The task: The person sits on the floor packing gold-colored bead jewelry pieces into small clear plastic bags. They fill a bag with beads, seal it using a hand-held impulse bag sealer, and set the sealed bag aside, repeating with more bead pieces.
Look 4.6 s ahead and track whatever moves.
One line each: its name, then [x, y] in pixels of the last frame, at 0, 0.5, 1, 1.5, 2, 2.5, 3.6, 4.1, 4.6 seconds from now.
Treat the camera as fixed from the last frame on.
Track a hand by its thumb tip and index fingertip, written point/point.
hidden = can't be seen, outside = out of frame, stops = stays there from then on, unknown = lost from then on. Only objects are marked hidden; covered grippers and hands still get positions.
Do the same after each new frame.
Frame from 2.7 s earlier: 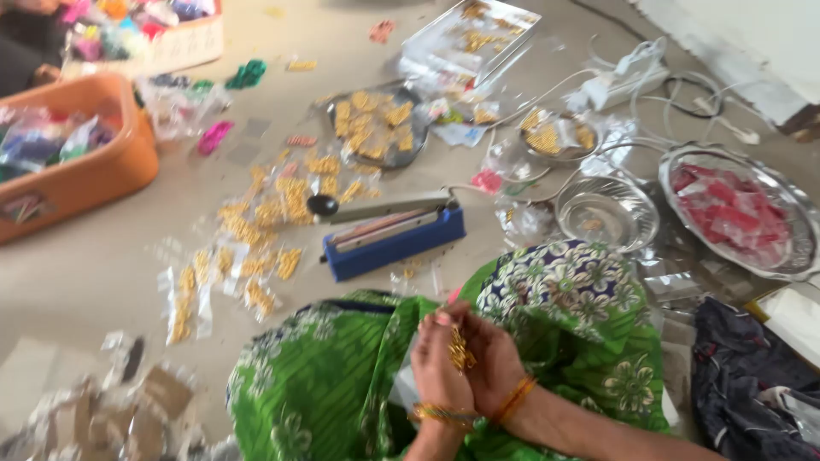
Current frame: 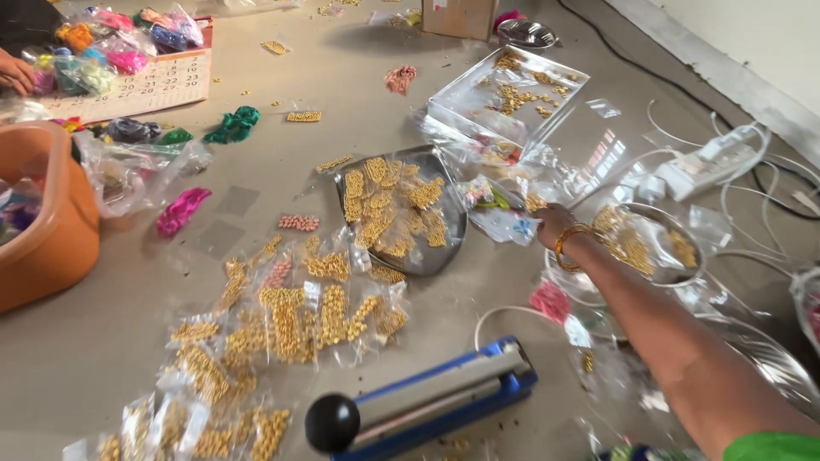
zip bag of gold pieces: [534, 201] [527, 193] [491, 287] [415, 425] [417, 426] [409, 416] [422, 438] stops
right hand: [539, 224]/[532, 215] [529, 210]/[527, 208] [531, 295]/[521, 284] [461, 409]/[455, 393] [459, 402]/[451, 387] [444, 414]/[442, 404] [443, 425]/[438, 413] [442, 423]/[432, 411] [441, 416]/[433, 411]

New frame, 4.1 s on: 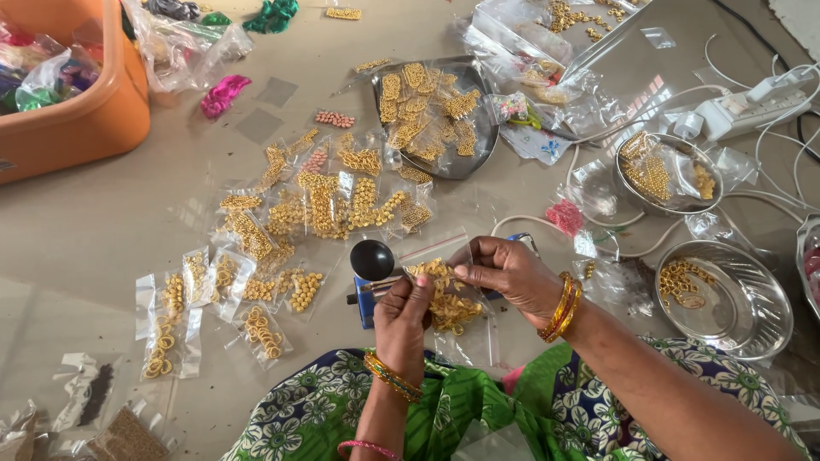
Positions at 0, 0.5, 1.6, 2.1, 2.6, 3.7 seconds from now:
zip bag of gold pieces: [443, 287] [440, 282] [436, 257] [441, 259] [437, 260] [546, 196]
left hand: [422, 278]/[431, 289] [432, 294]/[432, 289] [437, 294]/[426, 262] [419, 279]/[428, 273] [429, 283]/[429, 268] [480, 363]/[480, 356]
right hand: [462, 271]/[453, 265] [462, 267]/[454, 265] [456, 292]/[441, 253] [466, 251]/[455, 256] [464, 256]/[450, 260] [531, 183]/[534, 176]

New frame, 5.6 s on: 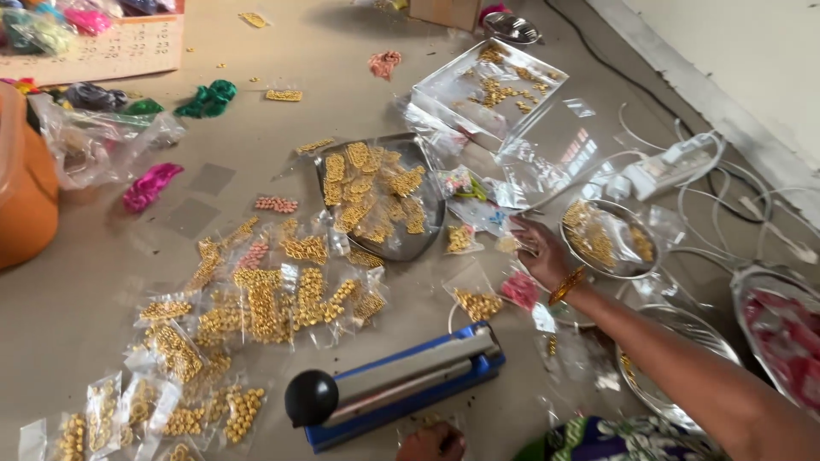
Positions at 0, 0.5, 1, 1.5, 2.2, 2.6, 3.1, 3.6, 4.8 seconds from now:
zip bag of cream beads: [511, 239] [382, 392] [417, 389] [422, 373] [420, 366] [415, 370] [431, 354] [402, 369] [393, 367]
left hand: [464, 443]/[460, 438] [393, 407]/[398, 378] [378, 385]/[391, 395] [380, 377]/[394, 375] [422, 399]/[408, 386] [388, 383]/[404, 384] [404, 394]/[391, 395] [400, 391]/[388, 386] [389, 385]/[399, 377]
right hand: [515, 255]/[510, 220] [420, 409]/[396, 391] [426, 338]/[423, 334] [426, 347]/[425, 343] [439, 320]/[438, 320] [445, 342]/[432, 345] [449, 349]/[435, 348] [431, 377]/[409, 368] [421, 402]/[405, 369]

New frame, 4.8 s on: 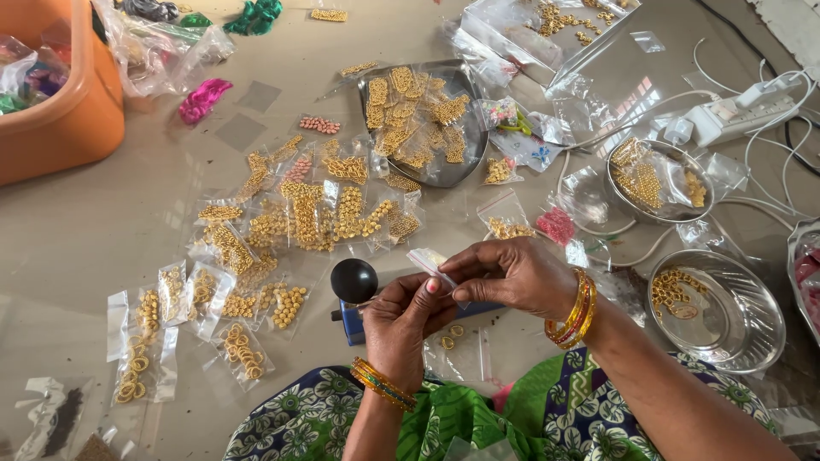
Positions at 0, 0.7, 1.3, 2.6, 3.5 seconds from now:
zip bag of cream beads: [434, 266] [434, 267] [435, 276] [467, 265] [551, 241]
left hand: [429, 281]/[438, 278] [431, 285]/[437, 280] [434, 298]/[438, 298] [425, 287]/[425, 284] [468, 337]/[464, 331]
right hand: [459, 297]/[445, 271] [458, 299]/[443, 270] [451, 301]/[439, 288] [499, 215]/[474, 236] [556, 230]/[552, 229]

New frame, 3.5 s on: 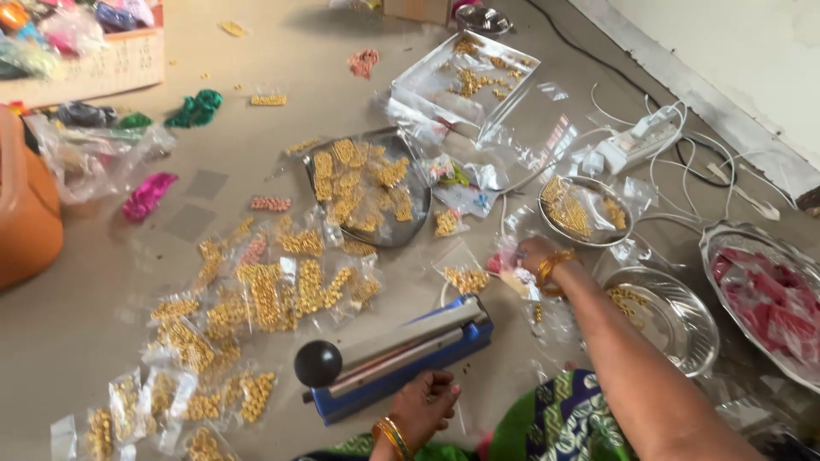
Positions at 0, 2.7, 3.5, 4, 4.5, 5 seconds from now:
zip bag of red-orange beads: hidden [483, 175] [496, 255] [499, 255] [529, 420] outside
left hand: [457, 388]/[452, 382] [486, 405]/[478, 399] [447, 429]/[441, 418] [448, 424]/[441, 413] outside/[517, 429] outside
right hand: [520, 262]/[516, 261] [496, 152]/[501, 144] [524, 295]/[515, 290] [503, 240]/[507, 233] [574, 394]/[558, 380] outside

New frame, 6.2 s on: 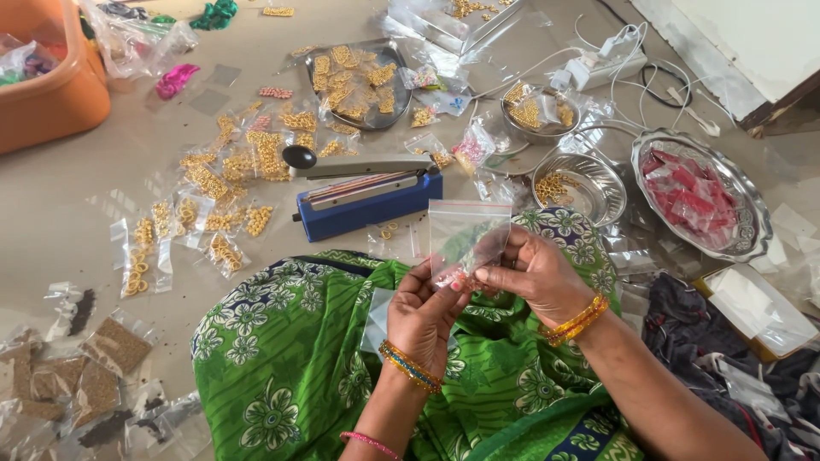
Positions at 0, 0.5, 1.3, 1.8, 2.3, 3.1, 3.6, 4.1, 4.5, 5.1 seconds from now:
left hand: [452, 281]/[437, 259] [455, 283]/[446, 268] [455, 288]/[458, 275] [450, 285]/[455, 276] [449, 286]/[454, 274] [467, 304]/[455, 275] [465, 300]/[456, 274] [455, 294]/[449, 274] [459, 301]/[449, 274] [453, 295]/[445, 273]
right hand: [485, 274]/[483, 253] [486, 290]/[476, 252] [487, 297]/[486, 268] [484, 299]/[482, 270] [488, 295]/[486, 267] [490, 300]/[490, 265] [488, 293]/[489, 264] [495, 294]/[491, 259] [488, 303]/[479, 263] [501, 266]/[494, 262]

